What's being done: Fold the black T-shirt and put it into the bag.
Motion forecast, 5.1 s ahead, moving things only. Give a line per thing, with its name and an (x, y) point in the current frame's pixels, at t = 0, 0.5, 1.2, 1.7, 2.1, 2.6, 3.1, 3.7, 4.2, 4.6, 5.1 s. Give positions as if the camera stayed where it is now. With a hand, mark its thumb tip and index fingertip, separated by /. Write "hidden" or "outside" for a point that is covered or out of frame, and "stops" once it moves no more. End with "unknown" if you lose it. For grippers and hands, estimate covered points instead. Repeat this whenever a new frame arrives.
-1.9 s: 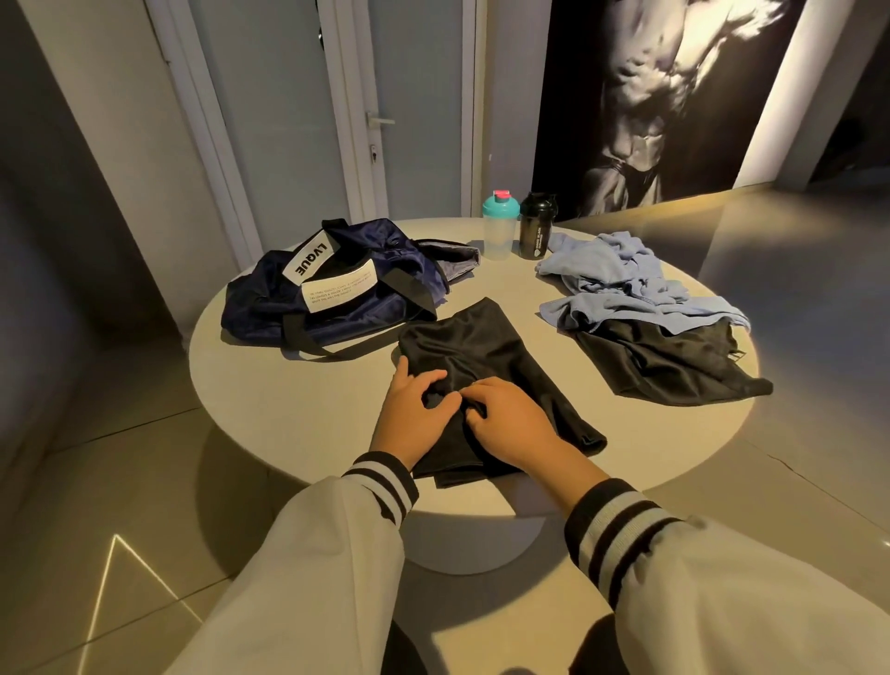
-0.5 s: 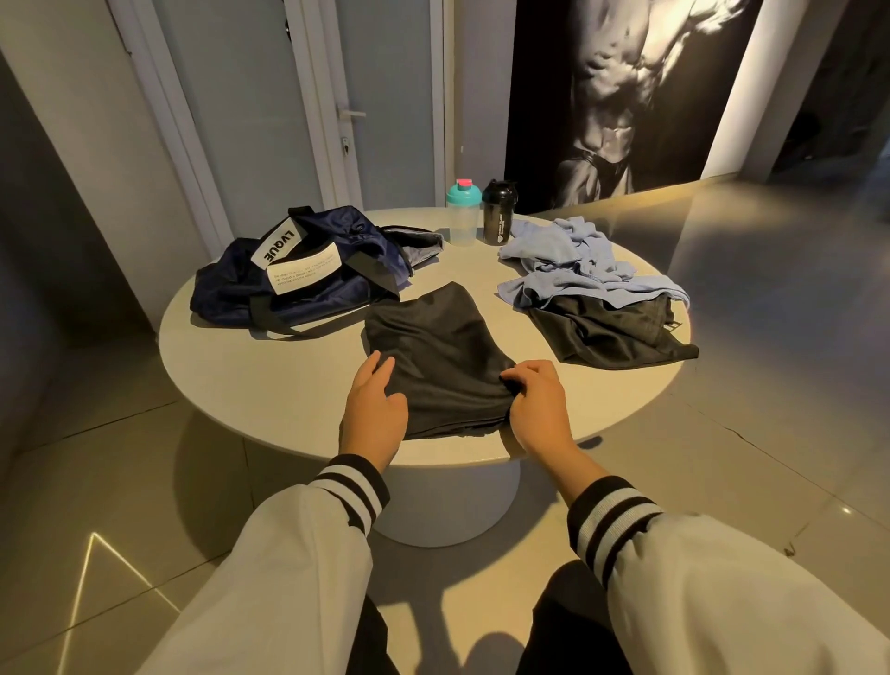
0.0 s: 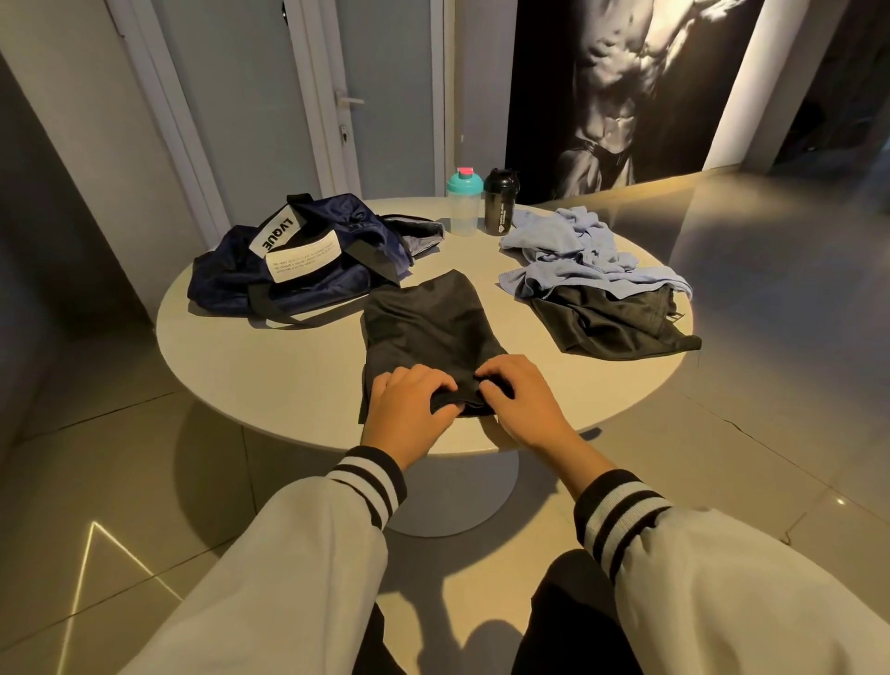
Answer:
black T-shirt: (431, 341) (426, 339) (429, 341) (428, 343) (431, 342) (429, 343) (436, 339) (430, 370) stops
left hand: (459, 396)/(454, 380) (432, 395)/(446, 388) (395, 379)/(388, 365) (367, 369)/(376, 352) (382, 404)/(357, 360) (373, 378)/(360, 363) (393, 354)/(396, 360) (398, 294)/(404, 287) (395, 298)/(400, 282) (395, 297)/(398, 286) (395, 303)/(387, 283)
right hand: (484, 379)/(476, 373) (499, 390)/(480, 396) (473, 384)/(471, 379) (466, 395)/(477, 377) (408, 406)/(410, 378) (422, 386)/(420, 377) (430, 364)/(440, 346) (435, 289)/(446, 275) (451, 297)/(472, 280) (459, 301)/(477, 289) (434, 298)/(448, 285)

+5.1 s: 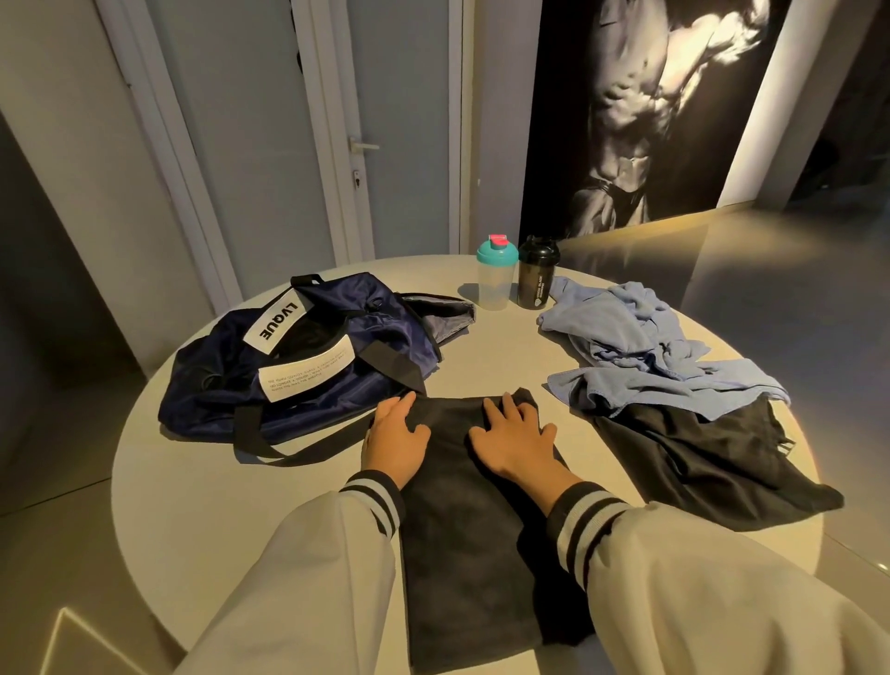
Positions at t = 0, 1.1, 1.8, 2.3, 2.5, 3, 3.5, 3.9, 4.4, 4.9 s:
black T-shirt: (470, 526) (468, 508) (471, 516) (495, 547) (523, 556) (560, 559) (505, 574) (502, 575) (584, 554) (493, 535)
left hand: (423, 424)/(411, 393) (432, 394)/(432, 392) (418, 403)/(427, 395) (411, 441)/(410, 429) (407, 469)/(406, 451) (414, 551)/(407, 526) (363, 556)/(299, 525) (370, 567)/(355, 509) (602, 648)/(641, 592) (455, 552)/(466, 511)
right hand: (473, 422)/(487, 396) (492, 399)/(493, 385) (468, 410)/(473, 398) (469, 447)/(475, 432) (478, 478)/(476, 450) (498, 550)/(485, 532) (426, 596)/(415, 553) (526, 588)/(519, 551) (660, 543)/(635, 539) (527, 582)/(509, 522)

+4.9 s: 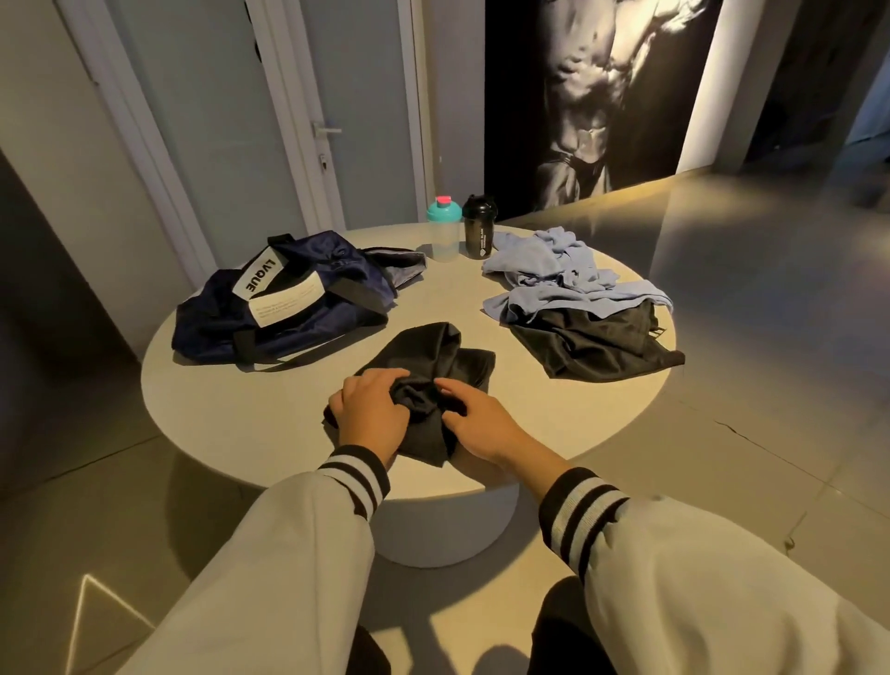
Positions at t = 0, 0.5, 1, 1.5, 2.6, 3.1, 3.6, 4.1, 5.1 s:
black T-shirt: (424, 385) (409, 381) (412, 380) (429, 380) (437, 379) (436, 385) (411, 382) (390, 380) (419, 378)
left hand: (398, 396)/(405, 372) (377, 405)/(403, 380) (437, 426)/(429, 399) (374, 402)/(388, 387) (394, 401)/(394, 397) (383, 413)/(391, 393) (405, 409)/(408, 396) (424, 407)/(425, 397) (397, 411)/(393, 386)
right hand: (448, 411)/(437, 380) (426, 411)/(431, 389) (438, 408)/(444, 380) (419, 409)/(413, 394) (429, 399)/(428, 391) (425, 409)/(423, 395) (441, 404)/(437, 390) (448, 397)/(436, 395) (432, 398)/(428, 405)

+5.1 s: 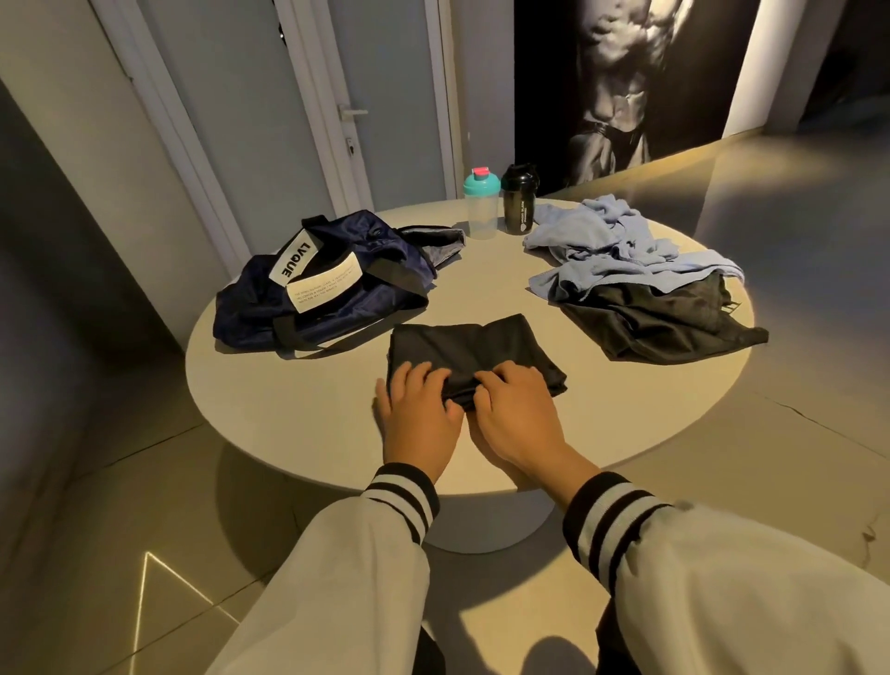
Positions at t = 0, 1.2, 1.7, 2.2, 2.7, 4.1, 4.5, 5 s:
black T-shirt: (469, 358) (480, 361) (458, 370) (456, 389) (440, 391) (437, 383) (447, 387) (427, 350)
left hand: (446, 394)/(441, 367) (479, 391)/(488, 371) (473, 396)/(487, 374) (497, 491)/(487, 417) (410, 350)/(418, 368) (390, 367)/(383, 352) (424, 383)/(421, 366) (398, 341)/(396, 319)
right hand: (484, 379)/(479, 386) (504, 375)/(495, 376) (506, 388)/(496, 390) (498, 399)/(493, 414) (461, 404)/(464, 360) (476, 368)/(463, 338) (473, 371)/(475, 351) (455, 333)/(442, 311)

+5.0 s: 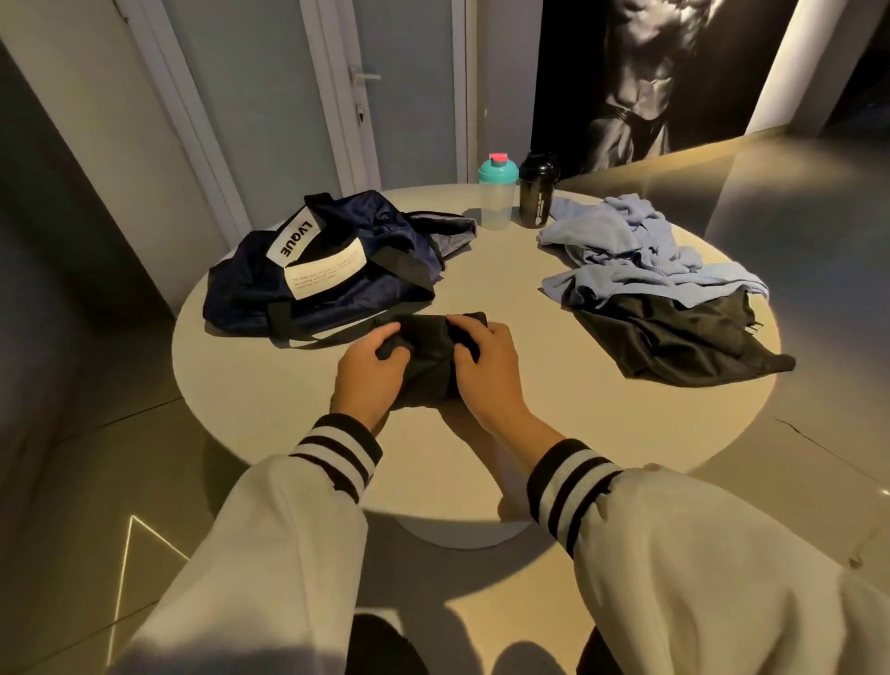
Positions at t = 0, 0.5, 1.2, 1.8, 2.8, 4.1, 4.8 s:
black T-shirt: (431, 358) (349, 184) (277, 229) (286, 257) (286, 253) (296, 251) (289, 258)
left hand: (400, 346)/(400, 320) (318, 190)/(275, 182) (245, 238)/(245, 210) (259, 255)/(266, 262) (251, 257)/(254, 238) (284, 274)/(286, 268) (263, 279)/(261, 256)
right hand: (463, 342)/(450, 317) (395, 179)/(389, 151) (306, 236)/(309, 236) (294, 270)/(296, 255) (298, 278)/(291, 266) (306, 258)/(307, 243) (302, 287)/(288, 287)

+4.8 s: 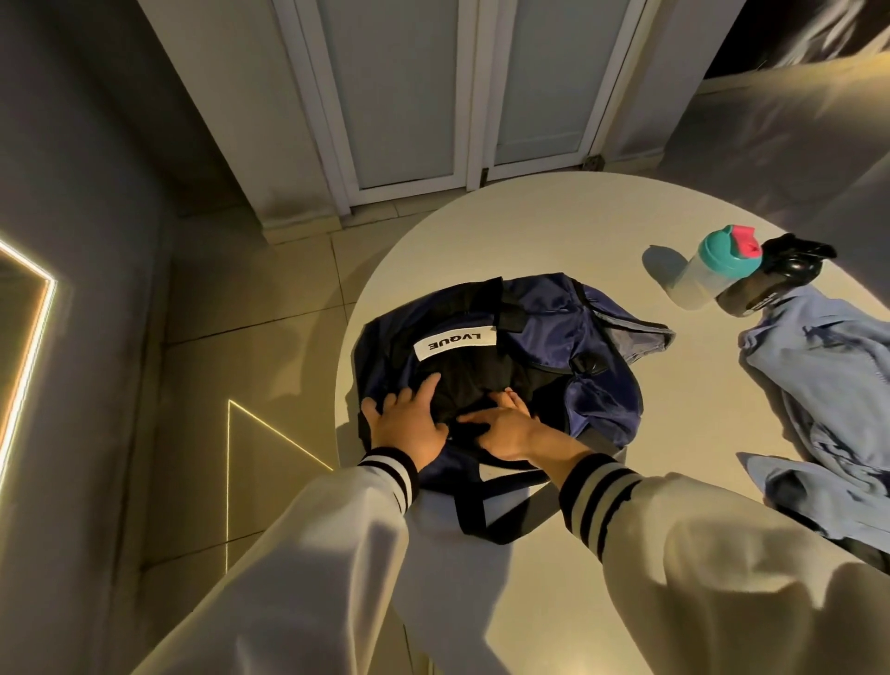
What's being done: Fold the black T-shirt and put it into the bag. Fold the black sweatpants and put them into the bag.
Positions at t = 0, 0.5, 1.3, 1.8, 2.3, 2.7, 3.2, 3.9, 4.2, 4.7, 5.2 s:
black sweatpants with white stripes: (848, 546) (848, 546) (848, 546) (864, 563) (823, 527) (807, 581) (762, 560) (660, 545) (659, 543) (630, 551) (621, 590)
left hand: (442, 421)/(435, 372) (440, 434)/(461, 400) (629, 471)/(640, 450) (787, 577)/(798, 554) (782, 600)/(799, 582) (731, 664)/(747, 648) (706, 666)/(732, 657) (667, 666)/(658, 617) outside/(671, 672) outside outside
right hand: (484, 436)/(459, 412) (493, 430)/(496, 390) (684, 466)/(666, 439) (855, 596)/(852, 570) (825, 612)/(816, 587) outside/(731, 656) (727, 673)/(721, 631) outside/(713, 673) outside/(731, 656) outside outside

